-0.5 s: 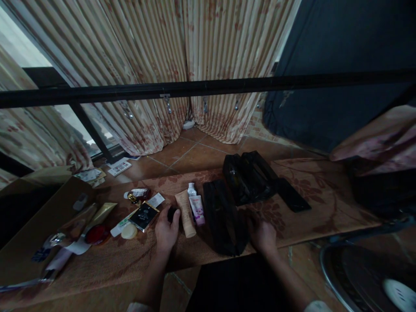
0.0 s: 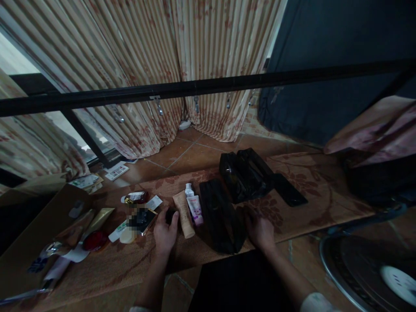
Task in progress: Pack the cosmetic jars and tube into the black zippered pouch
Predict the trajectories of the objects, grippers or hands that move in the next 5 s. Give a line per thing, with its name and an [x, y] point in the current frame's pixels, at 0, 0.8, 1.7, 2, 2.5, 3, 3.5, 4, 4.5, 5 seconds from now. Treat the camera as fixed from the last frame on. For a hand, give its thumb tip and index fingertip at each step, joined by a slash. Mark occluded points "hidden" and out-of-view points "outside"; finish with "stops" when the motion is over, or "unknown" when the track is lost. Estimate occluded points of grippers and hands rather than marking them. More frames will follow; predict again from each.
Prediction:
small amber jar with black lid: [170, 216] [204, 216] [209, 229] [210, 230] [206, 228] [200, 228] [195, 229] [193, 229] [191, 229] [187, 233]
left hand: [176, 214]/[169, 208] [209, 225]/[202, 205] [197, 225]/[212, 214] [202, 225]/[211, 214] [199, 226]/[205, 216] [195, 225]/[199, 215] [192, 226]/[195, 217] [197, 237]/[195, 217] [197, 237]/[194, 221] [195, 242]/[191, 223]

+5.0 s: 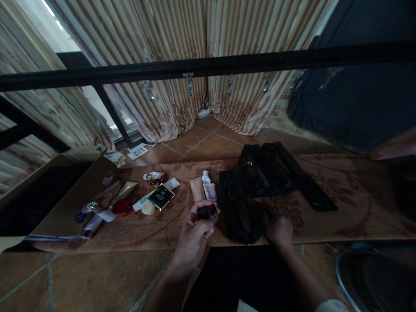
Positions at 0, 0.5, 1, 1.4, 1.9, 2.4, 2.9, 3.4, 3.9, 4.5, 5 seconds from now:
left hand: [214, 222]/[211, 205] [218, 229]/[210, 210] [219, 230]/[211, 211] [217, 225]/[208, 201] [220, 217]/[213, 204] [221, 220]/[214, 203] stops

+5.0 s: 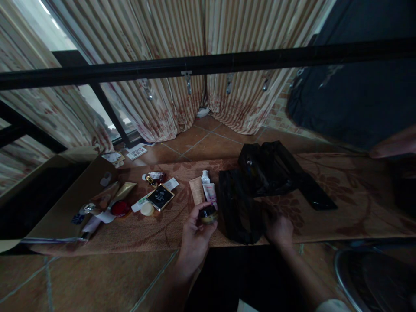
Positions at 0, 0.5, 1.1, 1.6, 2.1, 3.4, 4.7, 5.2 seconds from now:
small amber jar with black lid: [208, 215] [208, 215] [207, 215] [205, 213] [206, 215] [204, 220] [207, 239] [208, 242]
left hand: [219, 222]/[213, 206] [219, 222]/[213, 206] [218, 220]/[210, 206] [215, 219]/[208, 206] [208, 228]/[208, 205] [221, 223]/[214, 212] [225, 237]/[219, 229] [223, 239]/[220, 234]

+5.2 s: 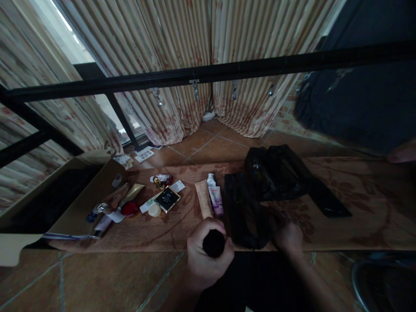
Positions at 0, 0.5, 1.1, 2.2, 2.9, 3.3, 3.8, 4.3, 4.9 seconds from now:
small amber jar with black lid: [214, 244] [215, 244] [214, 246] [225, 212] [247, 205] [249, 207] [249, 211] [256, 220] [259, 223]
left hand: [229, 242]/[227, 236] [228, 239]/[230, 242] [227, 238]/[230, 243] [235, 222]/[228, 201] [248, 211]/[248, 193] [250, 212]/[252, 196] [250, 215]/[251, 199] [257, 223]/[257, 204] [261, 228]/[259, 207]

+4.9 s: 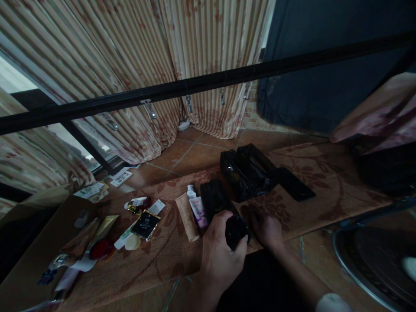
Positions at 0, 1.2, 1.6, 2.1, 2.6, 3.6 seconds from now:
small amber jar with black lid: [236, 231] [230, 229] [231, 229] [229, 225] [224, 223] [221, 217]
left hand: [239, 235]/[233, 215] [234, 234]/[227, 213] [234, 235]/[227, 213] [234, 237]/[229, 212] [228, 234]/[225, 210] [221, 225]/[220, 203]

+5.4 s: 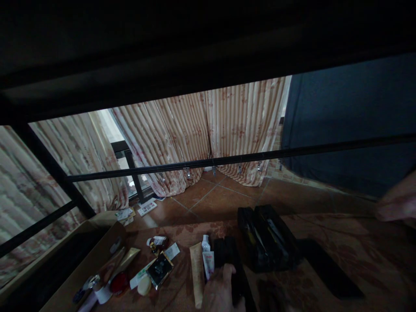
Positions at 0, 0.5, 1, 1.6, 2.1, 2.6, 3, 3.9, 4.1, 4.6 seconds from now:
left hand: [235, 303]/[236, 274] [236, 298]/[234, 266] [229, 298]/[231, 271] [239, 306]/[241, 280] [238, 298]/[237, 277] [235, 289]/[237, 274] [236, 292]/[239, 280] [205, 264]/[208, 259] [198, 279]/[194, 267] [195, 281]/[194, 273]

